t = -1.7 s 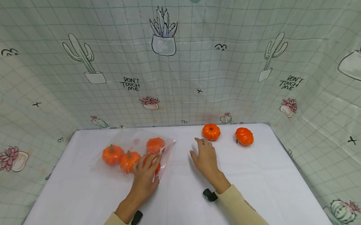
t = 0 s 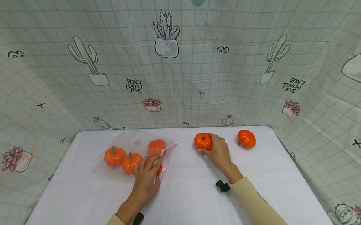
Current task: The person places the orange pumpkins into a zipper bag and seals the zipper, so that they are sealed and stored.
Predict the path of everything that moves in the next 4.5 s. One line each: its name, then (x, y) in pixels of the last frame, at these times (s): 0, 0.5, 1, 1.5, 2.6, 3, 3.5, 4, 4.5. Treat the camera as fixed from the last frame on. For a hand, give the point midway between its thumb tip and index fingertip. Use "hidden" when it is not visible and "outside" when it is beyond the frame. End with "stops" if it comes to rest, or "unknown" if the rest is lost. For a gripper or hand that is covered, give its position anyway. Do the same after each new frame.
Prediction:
small orange pumpkin: (203, 141) (187, 153) (176, 157) (171, 156) (171, 155) (168, 153) (164, 150) (161, 149) (159, 149)
right hand: (205, 142) (190, 153) (179, 158) (172, 156) (173, 155) (174, 156) (173, 154) (170, 157) (177, 155)

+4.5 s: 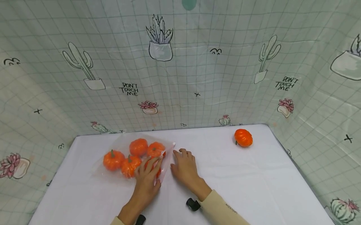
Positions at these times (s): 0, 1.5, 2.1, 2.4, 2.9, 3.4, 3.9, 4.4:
small orange pumpkin: (244, 137) (242, 137) (241, 137) (240, 137) (224, 143) (196, 154) (179, 158) (171, 158)
right hand: (175, 156) (240, 137) (242, 137) (241, 137) (225, 143) (197, 155) (181, 159) (173, 158)

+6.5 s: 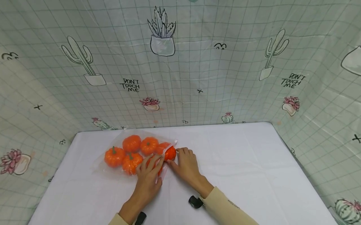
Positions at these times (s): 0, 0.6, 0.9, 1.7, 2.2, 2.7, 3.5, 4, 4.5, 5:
small orange pumpkin: (167, 152) (164, 150) (161, 148) (160, 148) (160, 148) (163, 148) (167, 148) stops
clear zipper bag with pumpkins: (137, 156) (137, 155) (137, 155) (137, 156) (139, 156) (142, 156) (146, 158) stops
left hand: (164, 166) (164, 165) (165, 166) (166, 166) (168, 166) (175, 167) (186, 169) (183, 155) (176, 137) (175, 131)
right hand: (174, 155) (173, 152) (171, 151) (171, 151) (176, 151) (186, 149) (189, 148) (191, 146) (191, 144) (190, 142)

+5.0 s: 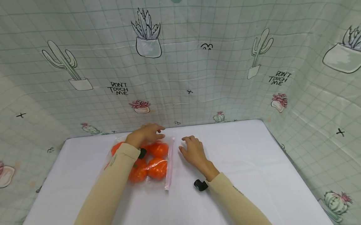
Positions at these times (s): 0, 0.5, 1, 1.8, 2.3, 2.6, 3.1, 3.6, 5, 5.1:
left hand: (167, 133) (171, 136) (174, 135) (171, 136) (171, 137) (170, 137) (170, 139) (170, 139) (169, 136) (168, 136)
right hand: (182, 143) (180, 143) (180, 143) (175, 140) (173, 140) (173, 140) (173, 140) (172, 140) (172, 143) (171, 144)

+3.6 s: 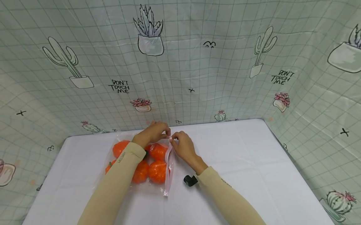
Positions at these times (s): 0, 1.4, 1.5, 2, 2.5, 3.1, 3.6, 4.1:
right hand: (173, 139) (173, 142) (173, 143) (172, 143) (172, 142) (172, 144) (172, 147) (173, 151)

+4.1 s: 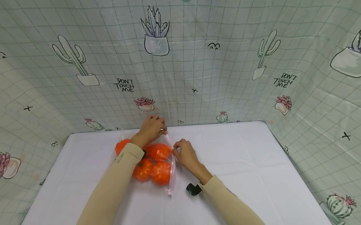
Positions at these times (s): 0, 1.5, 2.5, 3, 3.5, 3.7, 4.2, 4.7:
small orange pumpkin: hidden hidden (144, 142) (142, 144) (141, 145) (141, 144) (139, 141) (137, 139)
small orange pumpkin: (161, 152) (160, 149) (162, 144) (159, 145) (157, 145) (157, 144) (155, 139) (155, 137)
clear zipper bag with pumpkins: (144, 160) (145, 158) (148, 154) (146, 155) (144, 155) (145, 155) (147, 151) (146, 149)
left hand: (168, 133) (166, 127) (161, 123) (160, 123) (157, 120) (156, 119) (152, 110) (149, 109)
right hand: (174, 150) (175, 147) (176, 140) (174, 141) (172, 144) (173, 145) (174, 141) (173, 138)

